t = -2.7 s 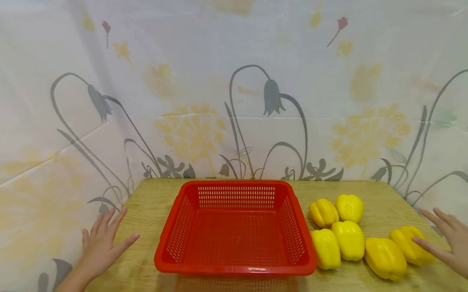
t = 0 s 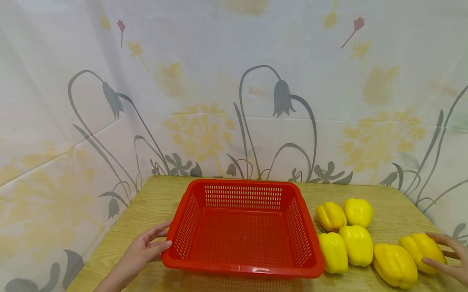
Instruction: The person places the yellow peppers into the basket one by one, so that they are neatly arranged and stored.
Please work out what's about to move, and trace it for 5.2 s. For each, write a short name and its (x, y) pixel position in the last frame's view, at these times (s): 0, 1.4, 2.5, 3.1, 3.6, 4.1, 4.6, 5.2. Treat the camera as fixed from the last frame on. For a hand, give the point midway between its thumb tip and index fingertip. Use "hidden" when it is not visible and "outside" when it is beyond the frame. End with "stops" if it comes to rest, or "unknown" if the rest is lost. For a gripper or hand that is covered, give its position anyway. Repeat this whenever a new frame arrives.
yellow bell pepper: (423, 253) (423, 248) (409, 227) (391, 217) (374, 206) (357, 199) (342, 194) (326, 188)
right hand: (422, 240) (433, 235) (423, 216) (402, 207) (384, 197) (368, 190) (352, 185) (337, 181)

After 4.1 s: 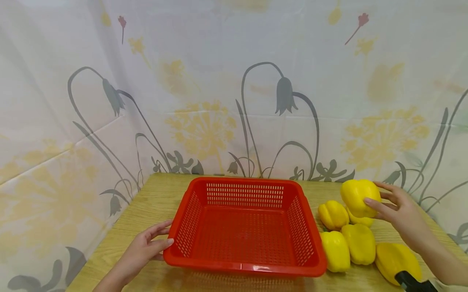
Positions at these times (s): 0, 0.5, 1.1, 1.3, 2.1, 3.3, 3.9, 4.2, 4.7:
yellow bell pepper: (361, 198) (345, 193) (328, 187) (322, 185) (297, 178) (261, 173) (245, 173) (239, 176) (226, 182)
right hand: (371, 189) (355, 184) (340, 179) (332, 177) (307, 171) (269, 167) (254, 167) (247, 170) (234, 175)

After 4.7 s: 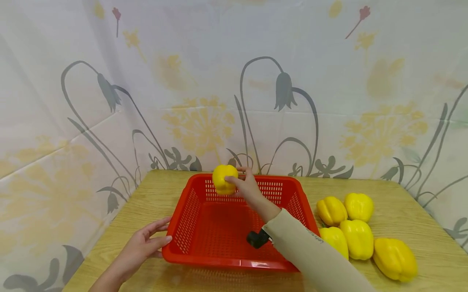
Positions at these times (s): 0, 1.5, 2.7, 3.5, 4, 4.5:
yellow bell pepper: (225, 179) (209, 205) stops
right hand: (233, 172) (220, 202) (218, 184) (239, 183) (261, 188) (287, 190)

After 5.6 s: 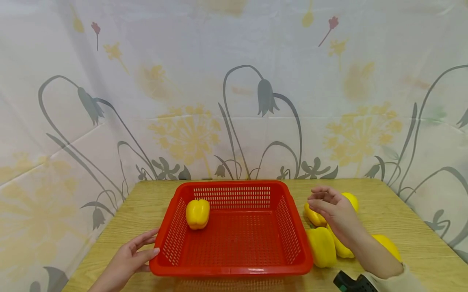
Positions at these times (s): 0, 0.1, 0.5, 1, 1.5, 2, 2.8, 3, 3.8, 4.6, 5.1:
yellow bell pepper: (388, 247) (388, 247) (388, 247) (388, 247) (388, 247) (388, 247) (388, 247) (388, 247) (382, 255) (381, 246) (383, 235)
right hand: (312, 194) (315, 195) (326, 197) (339, 206) (350, 215) (359, 222) (369, 231) (370, 235) (373, 246) (377, 236) (379, 227)

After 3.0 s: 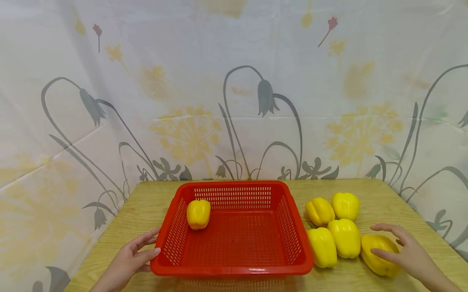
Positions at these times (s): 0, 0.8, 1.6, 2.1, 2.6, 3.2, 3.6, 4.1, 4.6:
yellow bell pepper: (380, 255) (382, 254) (380, 244) (382, 234) (377, 226) (359, 216) (345, 211) (328, 203) (311, 197)
right hand: (371, 235) (375, 246) (378, 236) (380, 227) (376, 219) (361, 212) (348, 205) (331, 199) (313, 192)

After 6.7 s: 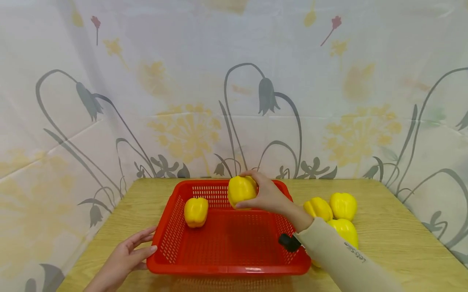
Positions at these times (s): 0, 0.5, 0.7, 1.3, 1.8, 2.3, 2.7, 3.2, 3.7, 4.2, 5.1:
yellow bell pepper: (242, 191) (235, 193) (231, 194) (223, 210) stops
right hand: (240, 190) (234, 191) (230, 192) (223, 208) (223, 210) (225, 206) (222, 197) (222, 190) (228, 189) (240, 191) (279, 204)

